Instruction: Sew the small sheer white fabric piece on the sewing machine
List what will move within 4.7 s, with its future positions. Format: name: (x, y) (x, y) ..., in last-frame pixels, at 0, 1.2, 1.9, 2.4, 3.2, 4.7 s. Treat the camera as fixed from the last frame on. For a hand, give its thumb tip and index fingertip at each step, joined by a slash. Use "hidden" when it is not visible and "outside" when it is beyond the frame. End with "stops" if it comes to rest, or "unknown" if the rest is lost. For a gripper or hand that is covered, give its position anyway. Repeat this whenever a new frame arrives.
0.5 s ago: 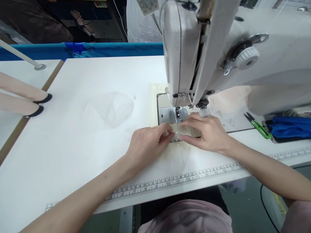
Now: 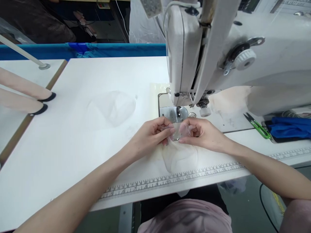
sheer white fabric piece: (179, 149) (176, 141) (175, 142) (174, 145) (179, 142) (180, 129)
left hand: (177, 128)/(172, 133) (175, 133)/(178, 131) (175, 133)/(178, 133) (171, 135)/(177, 137) (176, 136)/(182, 132) (181, 136)/(185, 126)
right hand: (179, 142)/(181, 135) (182, 134)/(180, 131) (181, 135)/(179, 132) (181, 137)/(180, 138) (183, 137)/(185, 139) (188, 120)/(181, 120)

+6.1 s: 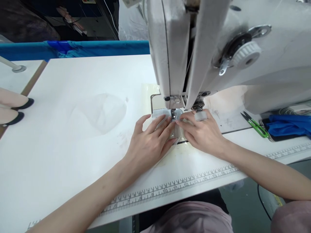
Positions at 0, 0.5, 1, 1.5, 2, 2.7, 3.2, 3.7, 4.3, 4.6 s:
left hand: (174, 137)/(180, 123) (175, 136)/(179, 124) (175, 137)/(178, 125) (175, 137)/(180, 124) (174, 136)/(179, 123) (167, 122)/(173, 119) (172, 126)/(165, 137) (171, 142)/(179, 135) (170, 140)/(179, 133) (170, 132)/(178, 125)
right hand: (185, 127)/(177, 122) (185, 126)/(177, 122) (190, 125)/(181, 122) (188, 125)/(182, 124) (189, 124)/(180, 120) (182, 118)/(180, 121) (181, 120)/(179, 121) (186, 130)/(181, 134) (184, 128)/(182, 132) (187, 120)/(181, 125)

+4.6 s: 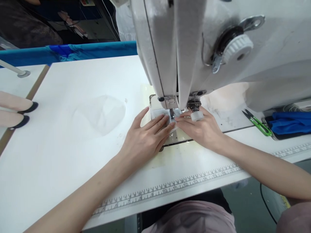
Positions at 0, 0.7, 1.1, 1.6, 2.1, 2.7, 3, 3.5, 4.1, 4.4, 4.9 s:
left hand: (168, 133)/(176, 125) (168, 138)/(176, 128) (168, 135)/(176, 126) (167, 132)/(176, 122) (167, 131)/(177, 122) (172, 134)/(174, 121) (167, 136)/(164, 121) (154, 127)/(169, 122) (161, 132)/(174, 125) stops
right hand: (185, 120)/(180, 125) (187, 124)/(177, 125) (185, 124)/(177, 124) (186, 123)/(178, 122) (187, 122)/(179, 123) (187, 122)/(177, 121) (187, 123)/(180, 128) (180, 137)/(168, 135) (184, 127)/(179, 124) (184, 126)/(179, 122) (184, 126)/(179, 121)

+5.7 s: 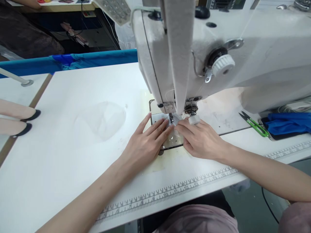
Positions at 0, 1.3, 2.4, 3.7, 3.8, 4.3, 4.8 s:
sheer white fabric piece: (172, 126) (171, 125) (170, 125) (162, 159) (162, 165) (181, 160) (148, 165)
left hand: (162, 137)/(175, 126) (163, 133)/(172, 122) (166, 133)/(168, 117) (157, 149)/(145, 151) (161, 159)/(151, 161) (170, 145)/(171, 121) (130, 151)/(132, 161)
right hand: (185, 135)/(176, 128) (182, 128)/(178, 129) (179, 132)/(177, 125) (180, 146)/(177, 145) (180, 143)/(174, 143) (183, 145)/(174, 140) (170, 164)/(154, 152)

